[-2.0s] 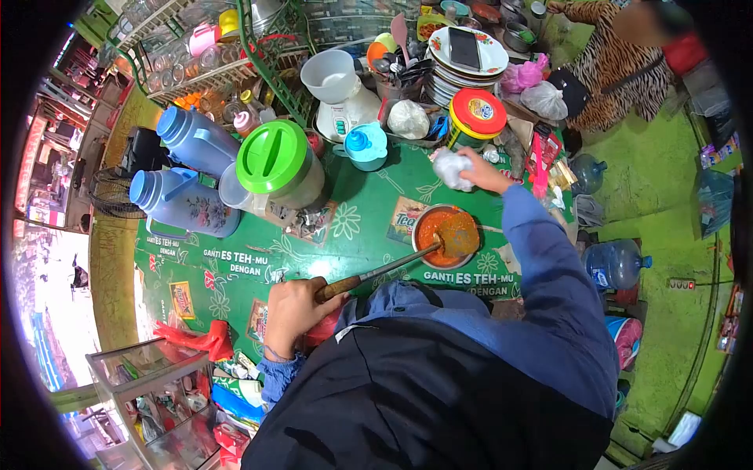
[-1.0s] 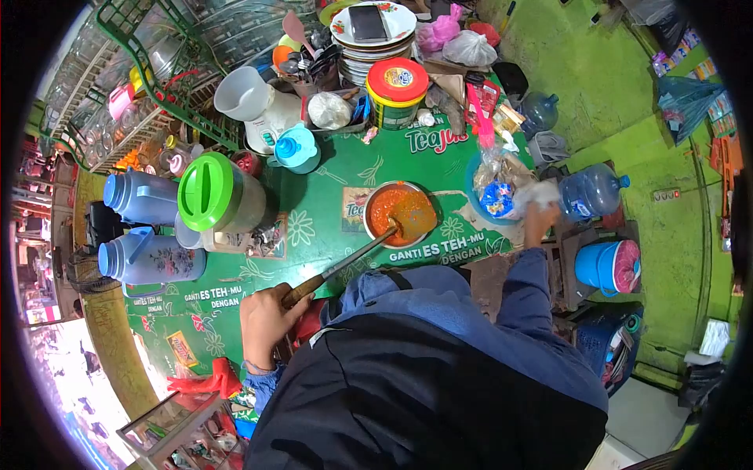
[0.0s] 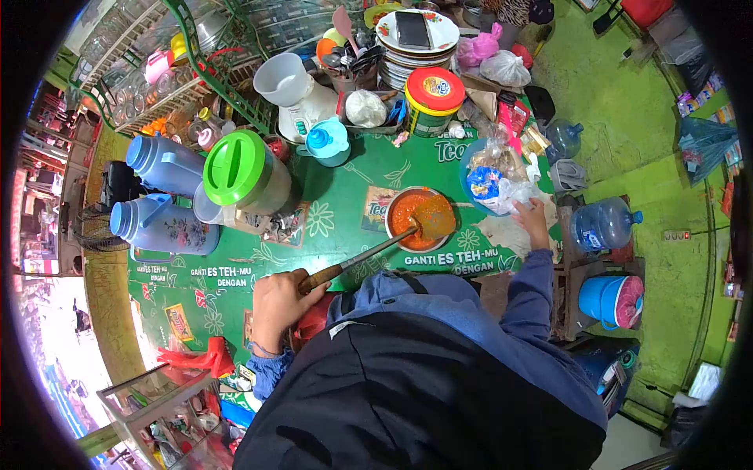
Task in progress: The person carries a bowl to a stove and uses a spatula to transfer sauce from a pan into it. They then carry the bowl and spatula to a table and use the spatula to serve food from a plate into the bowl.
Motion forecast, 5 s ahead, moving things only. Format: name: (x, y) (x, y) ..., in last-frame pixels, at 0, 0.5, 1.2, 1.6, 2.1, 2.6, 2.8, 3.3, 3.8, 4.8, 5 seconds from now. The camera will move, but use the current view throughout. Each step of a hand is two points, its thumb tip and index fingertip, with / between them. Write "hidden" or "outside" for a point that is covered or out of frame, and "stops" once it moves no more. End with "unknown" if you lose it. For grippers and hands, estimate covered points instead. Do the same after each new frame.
metal spatula with wooden handle: (376, 249) (374, 246) (372, 241) (371, 240) (363, 242) (358, 248) (351, 248) (348, 254) stops
small white plastic bag: (516, 195) (532, 206) (534, 210) (552, 207) (508, 187) stops
left hand: (326, 286)/(302, 289) (322, 282)/(300, 284) (319, 277)/(296, 280) (316, 279)/(294, 282) (308, 283)/(286, 286) (307, 289)/(286, 289) (300, 289)/(280, 291) (301, 294)/(283, 296) (301, 303)/(284, 304) (300, 302)/(289, 292) (303, 300)/(291, 291)
right hand: (516, 200)/(526, 200) (506, 216)/(496, 219) (522, 226)/(544, 212) (540, 212)/(555, 205) (505, 202)/(515, 193) (526, 190)/(543, 171) (495, 112)/(499, 97) (370, 31)/(364, 30) (462, 25)/(459, 26) (432, 252)/(423, 262) (425, 263)/(421, 269)

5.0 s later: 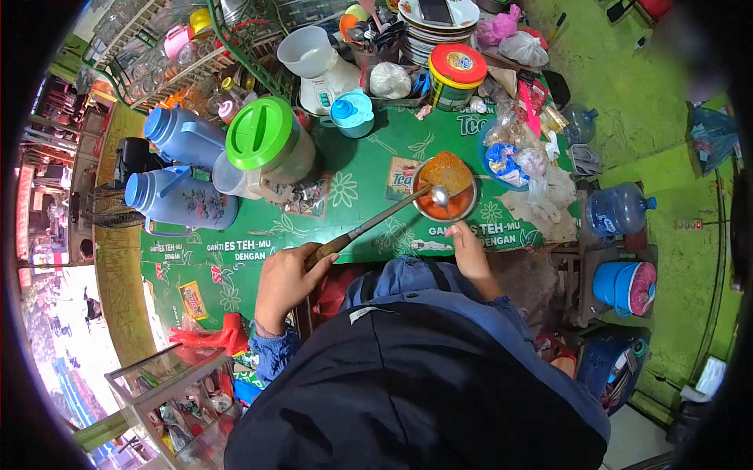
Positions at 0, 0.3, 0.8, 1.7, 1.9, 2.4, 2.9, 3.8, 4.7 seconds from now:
metal spoon: (446, 209) (447, 212) (444, 207) (455, 200) (455, 197) (457, 198) (474, 203) (458, 200) (437, 203)
left hand: (333, 259)/(319, 251) (338, 256)/(323, 250) (342, 249)/(327, 243) (339, 242)/(325, 233) (339, 246)/(326, 236) (331, 250)/(318, 239) (324, 254)/(311, 242) (320, 260)/(309, 250) (319, 262)/(305, 252)
right hand: (453, 229)/(448, 235) (453, 231)/(450, 232) (453, 227)/(448, 229) (464, 219)/(463, 218) (463, 215)/(466, 212) (464, 214)/(465, 212) (480, 216)/(480, 214) (465, 216)/(467, 216) (454, 218)/(457, 216)

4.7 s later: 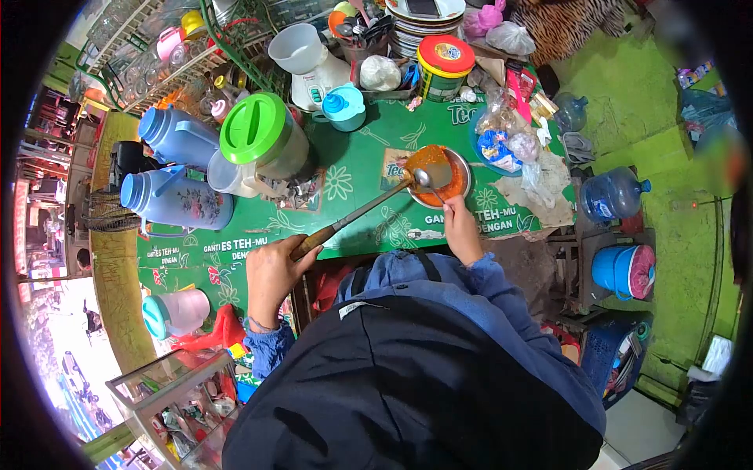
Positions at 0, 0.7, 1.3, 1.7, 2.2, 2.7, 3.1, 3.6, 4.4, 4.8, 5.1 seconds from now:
metal spatula with wooden handle: (371, 206) (367, 210) (369, 212) (371, 210) (370, 214) (370, 216) (374, 216) (372, 214) (374, 190) stops
metal spoon: (433, 190) (444, 192) (466, 193) (430, 189) (467, 191) (437, 182) (460, 179) (466, 187) (441, 203) (445, 196) (455, 192)
left hand: (316, 250)/(303, 242) (312, 254)/(299, 243) (310, 255)/(298, 244) (312, 253)/(299, 241) (312, 257)/(301, 246) (314, 260)/(301, 249) (317, 259)/(303, 248) (317, 257)/(302, 246) (322, 236)/(307, 227) stops
right hand: (450, 204)/(454, 202) (462, 205)/(465, 203) (476, 205)/(479, 205) (453, 201)/(456, 199) (480, 203)/(482, 202) (457, 201)/(453, 192) (473, 204)/(470, 193) (475, 207)/(474, 197) (451, 217)/(449, 212) (459, 215)/(459, 208) (467, 213)/(467, 205)

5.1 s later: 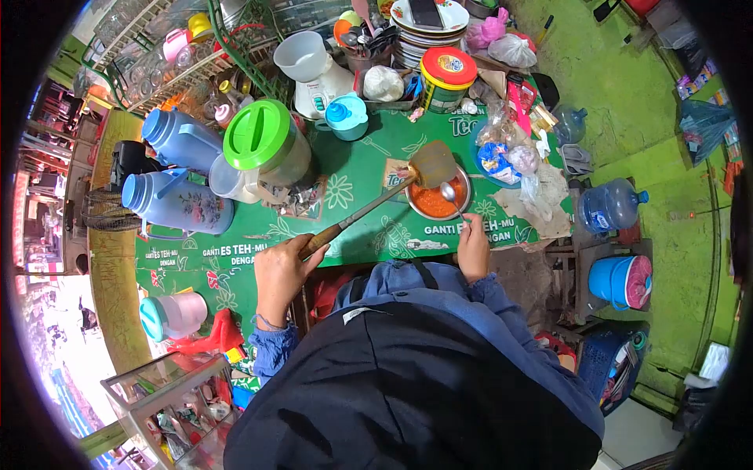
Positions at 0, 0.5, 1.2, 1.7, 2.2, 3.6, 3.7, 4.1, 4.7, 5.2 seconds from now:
metal spatula with wooden handle: (379, 200) (370, 205) (379, 223) (380, 226) (379, 226) (379, 221) (378, 221) (377, 219) (375, 217) (372, 213)
left hand: (323, 248)/(310, 240) (319, 271)/(306, 257) (313, 270)/(310, 261) (308, 272)/(302, 269) (307, 270)/(305, 261) (311, 267)/(307, 260) (310, 266)/(305, 260) (308, 264)/(303, 258) stops
right hand: (467, 224)/(467, 217) (474, 228)/(474, 221) (469, 215)/(469, 210) (468, 208)/(468, 205) (462, 217)/(462, 213) (468, 224)/(468, 218) stops

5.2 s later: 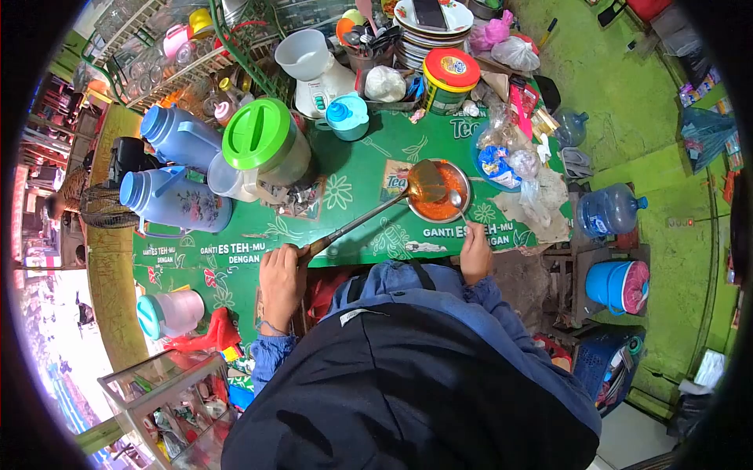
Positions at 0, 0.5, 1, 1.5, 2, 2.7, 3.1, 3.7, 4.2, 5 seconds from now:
metal spatula with wooden handle: (371, 214) (372, 214) (372, 217) (372, 212) (373, 214) (379, 220) (379, 229) (377, 225) (369, 219) (352, 204)
metal spoon: (461, 211) (466, 208) (442, 211) (455, 209) (466, 206) (441, 197) (455, 195) (463, 206) (470, 191) (460, 183)
left hand: (302, 262)/(299, 253) (303, 263)/(300, 255) (304, 263)/(301, 256) (306, 258)/(302, 253) (304, 259)/(300, 254) (307, 264)/(302, 258) (311, 269)/(306, 265) (306, 271)/(301, 264) (301, 274)/(295, 264) (290, 267)/(280, 258)
right hand: (470, 230)/(470, 223) (472, 227)/(473, 221) (455, 230)/(455, 223) (463, 229)/(463, 223) (467, 225)/(469, 218) (452, 217)/(453, 210) (463, 216)/(465, 209) (472, 220)/(473, 216) (476, 190)/(479, 187) (468, 191)/(471, 189)

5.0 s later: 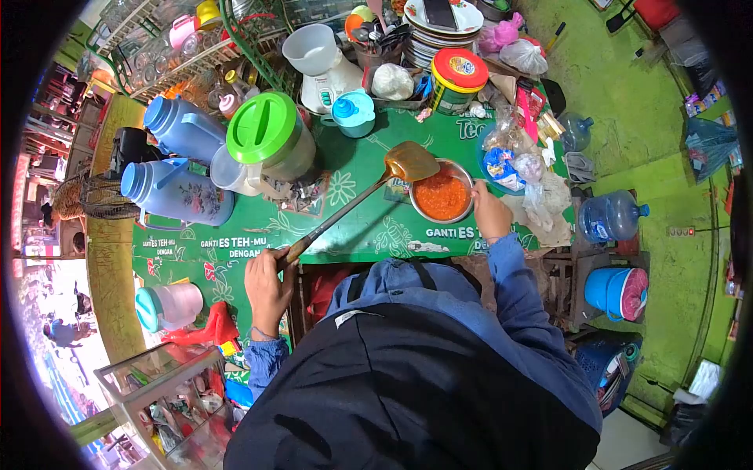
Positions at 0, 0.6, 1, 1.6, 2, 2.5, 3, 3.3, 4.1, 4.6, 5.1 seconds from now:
metal spatula with wooden handle: (356, 201) (389, 186) (529, 184) (577, 207) (650, 222) (657, 206) (627, 142) (612, 74) outside hidden hidden
left hand: (292, 263)/(282, 254) (333, 254)/(323, 244) (426, 225)/(438, 217) (437, 213)/(432, 215) (429, 232)/(443, 217) (603, 214)/(599, 217) (608, 129)/(606, 133) (599, 62)/(592, 58) (528, 2)/(526, 7) outside outside
right hand: (473, 192)/(475, 190) (476, 210)/(481, 199) (432, 225)/(439, 195) (510, 220)/(504, 214) (612, 221)/(608, 219) (644, 249)/(641, 250) (639, 176)/(637, 185) (621, 96)/(622, 104) (542, 4)/(544, 8) outside outside

